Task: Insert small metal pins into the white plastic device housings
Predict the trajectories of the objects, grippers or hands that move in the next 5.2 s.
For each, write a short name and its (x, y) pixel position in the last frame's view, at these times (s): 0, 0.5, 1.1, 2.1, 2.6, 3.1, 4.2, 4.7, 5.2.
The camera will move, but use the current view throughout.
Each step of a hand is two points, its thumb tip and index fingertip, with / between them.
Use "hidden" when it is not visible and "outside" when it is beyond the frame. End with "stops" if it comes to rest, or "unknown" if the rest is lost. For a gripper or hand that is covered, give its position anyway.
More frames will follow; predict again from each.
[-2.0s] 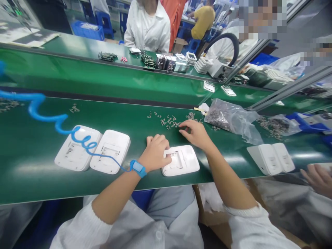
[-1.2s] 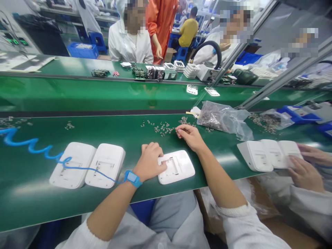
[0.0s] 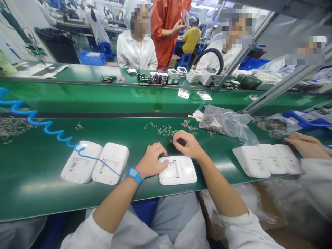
left hand: (167, 160)/(166, 158) (169, 163)/(169, 162) (173, 162)/(174, 164) (173, 159)/(167, 162) (170, 157)/(167, 158) (167, 152)/(165, 156) stops
right hand: (176, 143)/(176, 145) (180, 168)/(178, 170) (178, 165)/(176, 166) (173, 158)/(169, 160) (178, 141)/(177, 142) (181, 128)/(180, 130) (186, 126)/(186, 126) (185, 128)/(183, 128) (182, 130)/(182, 129)

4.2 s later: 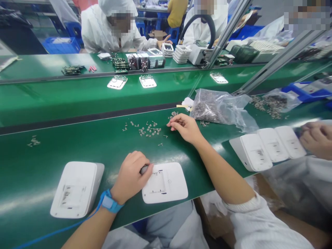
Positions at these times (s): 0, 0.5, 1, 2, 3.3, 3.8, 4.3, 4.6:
right hand: (171, 124)/(171, 124) (169, 128)/(168, 127) (167, 128)/(168, 127) (193, 120)/(189, 120) (193, 113)/(189, 113) (191, 110)/(187, 110) (186, 110)/(183, 111) (204, 114)/(201, 113)

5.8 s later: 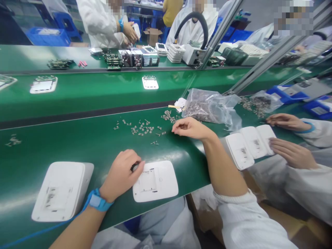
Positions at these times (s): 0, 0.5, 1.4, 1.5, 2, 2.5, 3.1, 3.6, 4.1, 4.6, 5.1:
left hand: (141, 161)/(139, 166) (142, 161)/(140, 167) (149, 166)/(149, 165) (147, 165)/(148, 166) (147, 182)/(148, 187) (147, 177)/(145, 170) (145, 169)/(142, 172) (145, 168)/(141, 173) stops
right hand: (175, 133)/(172, 133) (152, 150)/(152, 150) (150, 159)/(142, 163) (149, 161)/(143, 165) (150, 181)/(152, 184) (155, 181)/(159, 183) (157, 180)/(163, 183) (157, 180)/(163, 183) (156, 180)/(162, 185) (156, 180)/(165, 187) (158, 179)/(166, 187)

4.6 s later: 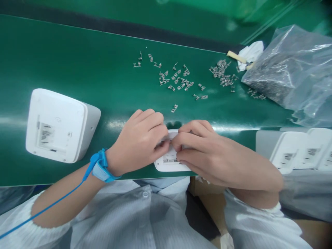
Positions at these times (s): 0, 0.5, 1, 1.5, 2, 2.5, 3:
left hand: (166, 136)/(161, 140) (169, 136)/(162, 142) (170, 137)/(164, 141) (172, 137)/(162, 143) stops
right hand: (182, 155)/(188, 164) (183, 154)/(190, 165) (183, 151)/(182, 162) (182, 152)/(197, 167) (187, 152)/(196, 170) (183, 151)/(192, 168) (181, 150)/(190, 166)

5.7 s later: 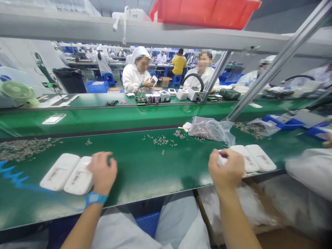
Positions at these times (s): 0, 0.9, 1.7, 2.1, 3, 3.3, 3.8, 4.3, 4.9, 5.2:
white plastic device housing: (224, 158) (165, 175) (153, 166) stops
left hand: (113, 158)/(112, 155) (164, 174)/(155, 164) (148, 161)/(142, 161) (147, 159)/(142, 160) (148, 160)/(144, 160) (148, 163)/(143, 161) (149, 163)/(144, 161) (149, 163)/(145, 162) (151, 162)/(148, 161) (151, 162)/(148, 161)
right hand: (211, 158)/(215, 154) (169, 148)/(166, 148) (153, 156)/(151, 158) (149, 158)/(150, 162) (150, 158)/(151, 160) (152, 159)/(151, 160) (152, 159)/(152, 162) (153, 160)/(153, 163) (154, 158)/(148, 156) (154, 161)/(152, 163)

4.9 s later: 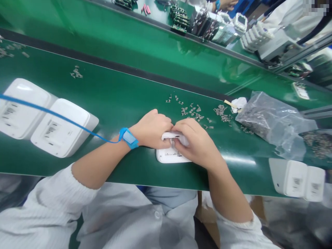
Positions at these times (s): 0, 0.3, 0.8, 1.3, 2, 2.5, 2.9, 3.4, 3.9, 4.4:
white plastic device housing: (173, 148) (174, 149) (175, 153) (174, 153) (175, 153) (183, 151) (117, 157) (96, 149) (53, 134) (49, 131)
left hand: (169, 140)/(164, 136) (170, 140)/(165, 136) (171, 142)/(166, 139) (171, 142)/(164, 139) (169, 142)/(164, 139) (165, 150)/(158, 143) (94, 162)/(78, 148) (70, 159)/(57, 148) (34, 132)/outside (187, 116)/(192, 113)
right hand: (179, 139)/(171, 134) (179, 146)/(175, 148) (181, 152)/(177, 161) (178, 152)/(175, 162) (174, 155)/(175, 162) (204, 109)/(203, 112) (192, 114)/(190, 117) (188, 115)/(188, 120) (220, 113)/(212, 111) (206, 113)/(201, 114)

